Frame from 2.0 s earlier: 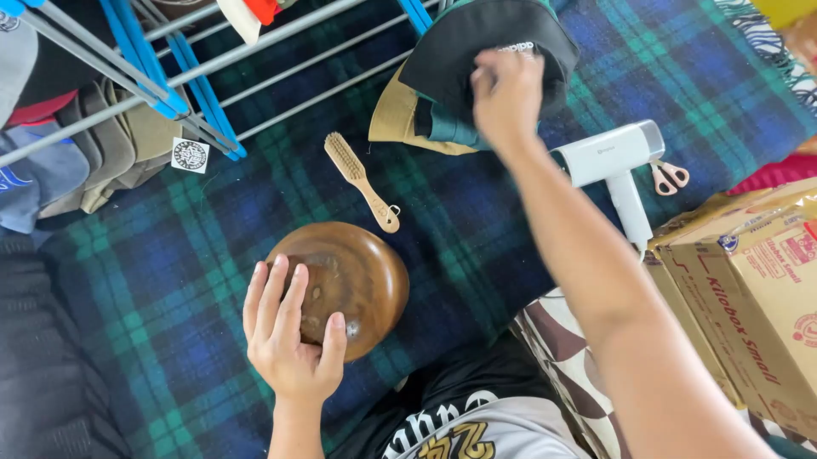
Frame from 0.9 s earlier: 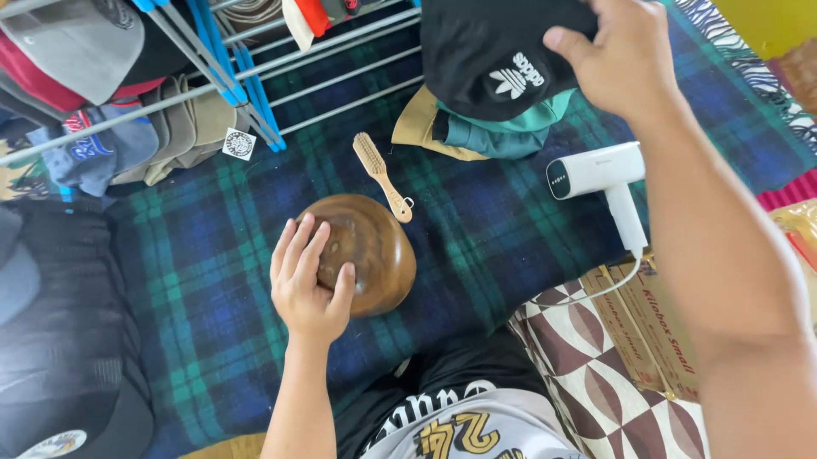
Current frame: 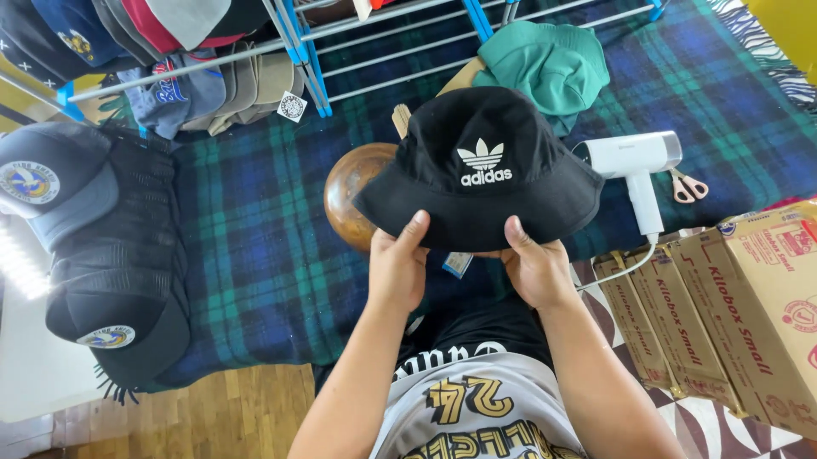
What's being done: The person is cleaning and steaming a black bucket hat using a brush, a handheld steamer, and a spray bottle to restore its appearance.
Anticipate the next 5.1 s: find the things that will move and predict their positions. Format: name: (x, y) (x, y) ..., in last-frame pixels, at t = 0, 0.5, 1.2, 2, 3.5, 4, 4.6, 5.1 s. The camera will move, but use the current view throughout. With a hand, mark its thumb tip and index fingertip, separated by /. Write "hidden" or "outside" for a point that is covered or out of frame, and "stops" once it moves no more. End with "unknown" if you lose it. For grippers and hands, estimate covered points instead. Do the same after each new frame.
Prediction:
black Adidas bucket hat: (479, 163) (386, 132) (387, 210) (375, 193) (372, 198) (380, 199) (389, 217) (385, 197)
wooden bristle brush: (402, 121) (402, 121) (402, 121) (402, 121) (402, 121) (402, 121) (420, 142) (412, 156)
left hand: (426, 211)/(419, 194) (333, 187)/(323, 161) (350, 266)/(289, 244) (361, 274)/(298, 187) (405, 232)/(355, 179) (404, 259)/(313, 211) (352, 269)/(310, 247) (396, 237)/(333, 170)
right hand: (518, 217)/(499, 197) (460, 190)/(458, 186) (444, 247)/(446, 246) (430, 246)/(430, 159) (374, 198)/(374, 151) (433, 232)/(438, 178) (437, 166)/(437, 165) (435, 184)/(428, 151)

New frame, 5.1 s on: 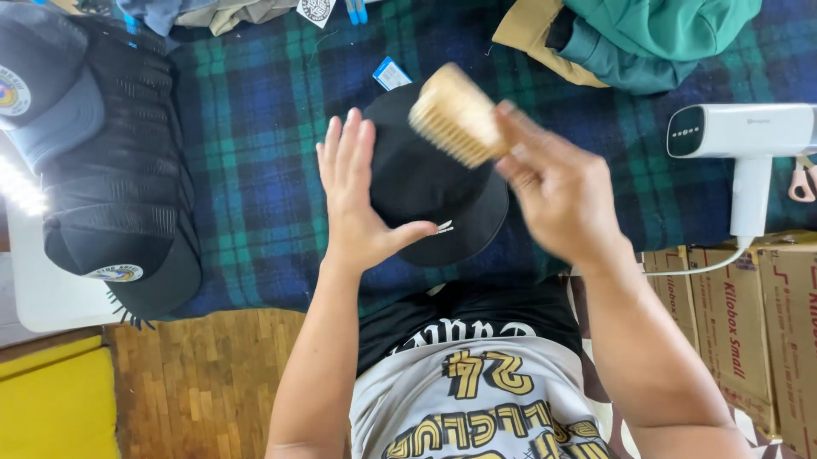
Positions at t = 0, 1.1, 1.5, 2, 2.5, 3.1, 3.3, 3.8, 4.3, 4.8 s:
black Adidas bucket hat: (431, 172) (456, 173) (458, 164) (447, 160) (429, 166) (430, 173) (430, 165) (428, 177) (432, 170) (430, 171)
wooden bristle brush: (483, 131) (523, 166) (515, 182) (491, 177) (444, 188) (487, 106) (369, 191) (372, 137) (557, 95) (547, 132)
left hand: (439, 224)/(368, 127) (426, 145)/(424, 93) (418, 143)/(425, 89) (411, 144)/(414, 91) (439, 241)/(346, 162) (414, 246)/(352, 171) stops
right hand: (501, 162)/(501, 116) (516, 200)/(529, 163) (511, 222)/(518, 190) (507, 203)/(497, 182) (482, 200)/(458, 177) (513, 118)/(506, 110) (430, 185)/(406, 186) (405, 133)/(398, 120) (593, 119)/(586, 95) (577, 156)/(583, 123)

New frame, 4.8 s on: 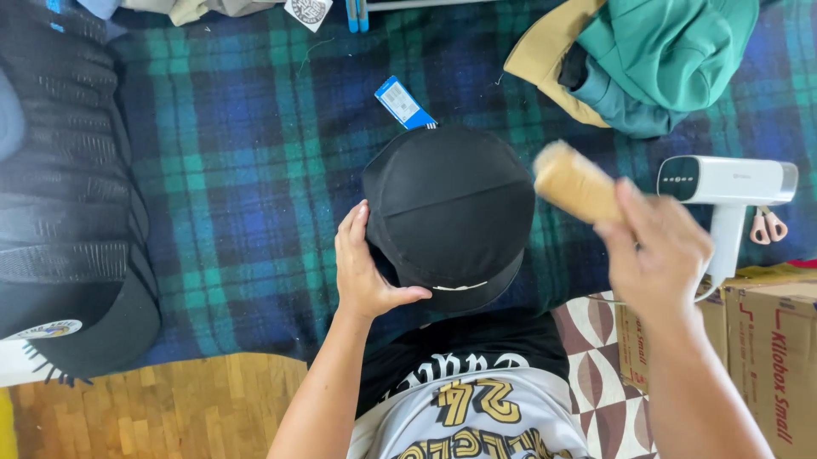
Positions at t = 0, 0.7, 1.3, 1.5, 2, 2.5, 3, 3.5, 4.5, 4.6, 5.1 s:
black Adidas bucket hat: (449, 214) (449, 218) (446, 214) (440, 215) (434, 213) (428, 213) (445, 209) (445, 192) (465, 202) (464, 203) (458, 208)
wooden bristle brush: (603, 201) (551, 183) (492, 124) (507, 117) (535, 188) (570, 218) (519, 280) (447, 342) (347, 276) (340, 264) (344, 316)
left hand: (429, 292)/(363, 208) (436, 300)/(365, 207) (444, 277)/(386, 188) (443, 267)/(390, 182) (435, 280)/(388, 202) (421, 291)/(356, 210) (408, 292)/(366, 208) (343, 228)/(321, 199) (258, 247)/(326, 194) (250, 251)/(324, 191) (267, 234)/(331, 190)
right hand: (607, 212)/(622, 185) (564, 203)/(569, 171) (510, 124)/(487, 115) (524, 117)/(502, 93) (546, 204)/(540, 179) (567, 240)/(587, 213) (515, 294)/(531, 278) (468, 347)/(449, 339) (357, 310)/(338, 277) (357, 302)/(336, 268) (355, 353)/(337, 317)

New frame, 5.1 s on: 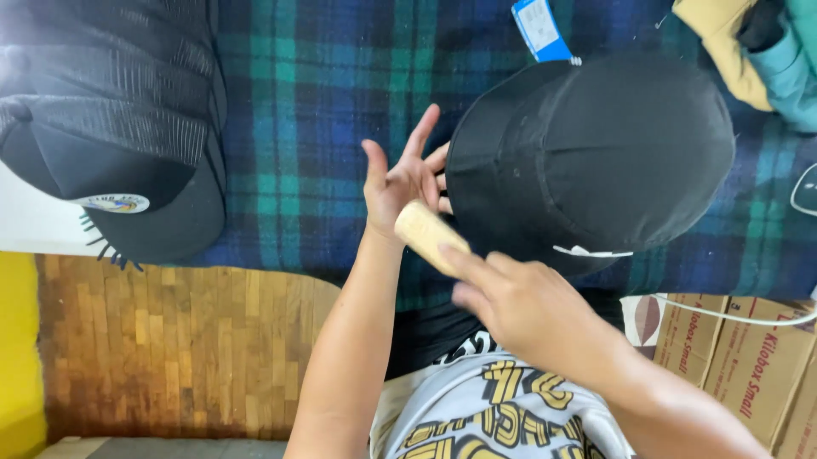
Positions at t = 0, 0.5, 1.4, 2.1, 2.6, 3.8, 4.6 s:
black Adidas bucket hat: (594, 159) (582, 165) (558, 193) (522, 187) (511, 179) (474, 186) (484, 179)
wooden bristle brush: (449, 252) (544, 120) (622, 52) (712, 113) (693, 165) (707, 116) (643, 187)
left hand: (365, 143)/(438, 109) (450, 181)/(459, 138) (442, 199)/(443, 159) (425, 194)/(428, 153) (419, 179)/(430, 140) (366, 186)/(402, 152) (372, 178)/(414, 147)
right hand: (457, 294)/(440, 252) (551, 107)/(531, 93) (651, 37)/(615, 32) (745, 125)/(733, 96) (731, 187)/(705, 158) (707, 140)/(729, 106) (648, 206)/(660, 177)

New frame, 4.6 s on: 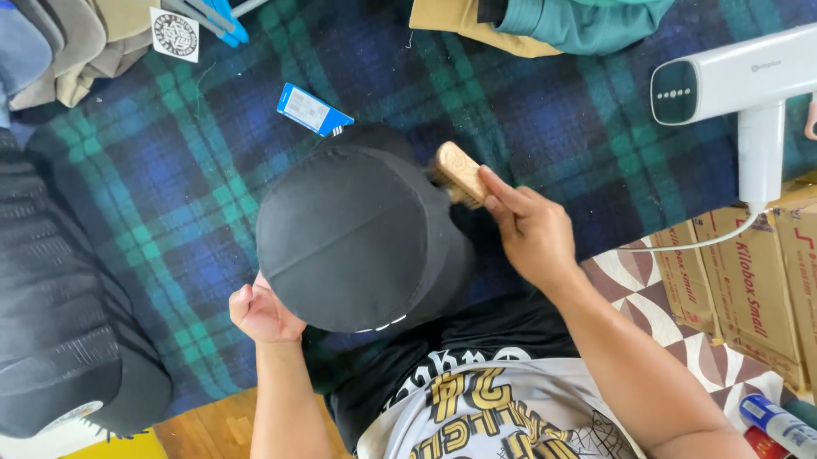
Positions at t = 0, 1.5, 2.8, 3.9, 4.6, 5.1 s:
black Adidas bucket hat: (360, 233) (366, 206) (364, 205) (362, 200) (370, 285) (367, 271)
wooden bristle brush: (476, 186) (475, 234) (474, 235) (464, 191) (539, 149) (538, 172)
white handheld steamer: (749, 87) (749, 87) (749, 87) (749, 87) (749, 87) (747, 67)
left hand: (249, 294)/(272, 250) (258, 286)/(274, 231) (370, 303)/(327, 282) (366, 301)/(323, 282) (436, 296)/(384, 243) (331, 349)/(240, 271)
right hand: (492, 201)/(486, 170) (483, 253)/(482, 222) (482, 250)/(478, 224) (480, 207)/(473, 181) (552, 191)/(535, 149) (698, 134)/(763, 128)

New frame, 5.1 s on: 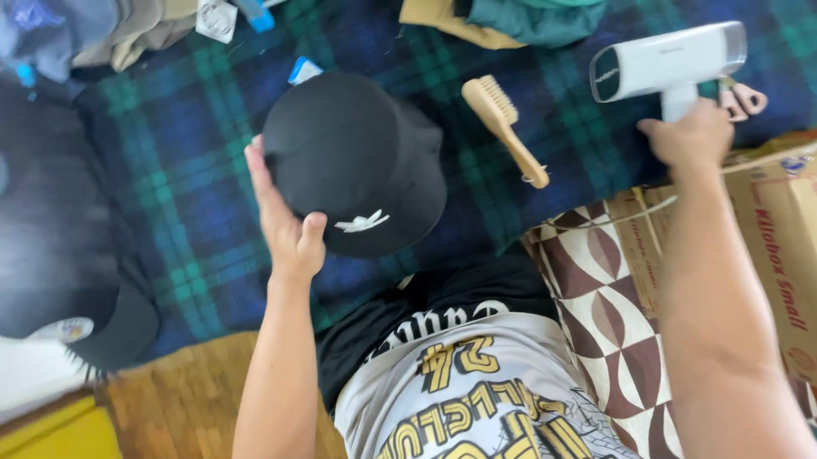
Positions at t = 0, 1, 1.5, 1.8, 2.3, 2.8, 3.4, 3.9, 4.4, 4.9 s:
white handheld steamer: (671, 69) (554, 158) (390, 69) (294, 103) (301, 97) (336, 83) (400, 63) (402, 62) (319, 92) (221, 130)
left hand: (315, 217)/(249, 152) (294, 231)/(270, 195) stops
right hand: (639, 121)/(690, 118) (534, 199)/(544, 140) (411, 115)/(429, 111) (318, 127)/(334, 112) (315, 127)/(307, 83) (359, 107)/(359, 90) (422, 84)/(419, 65) (426, 90)/(431, 74) (351, 124)/(331, 92) (267, 165)/(274, 122)

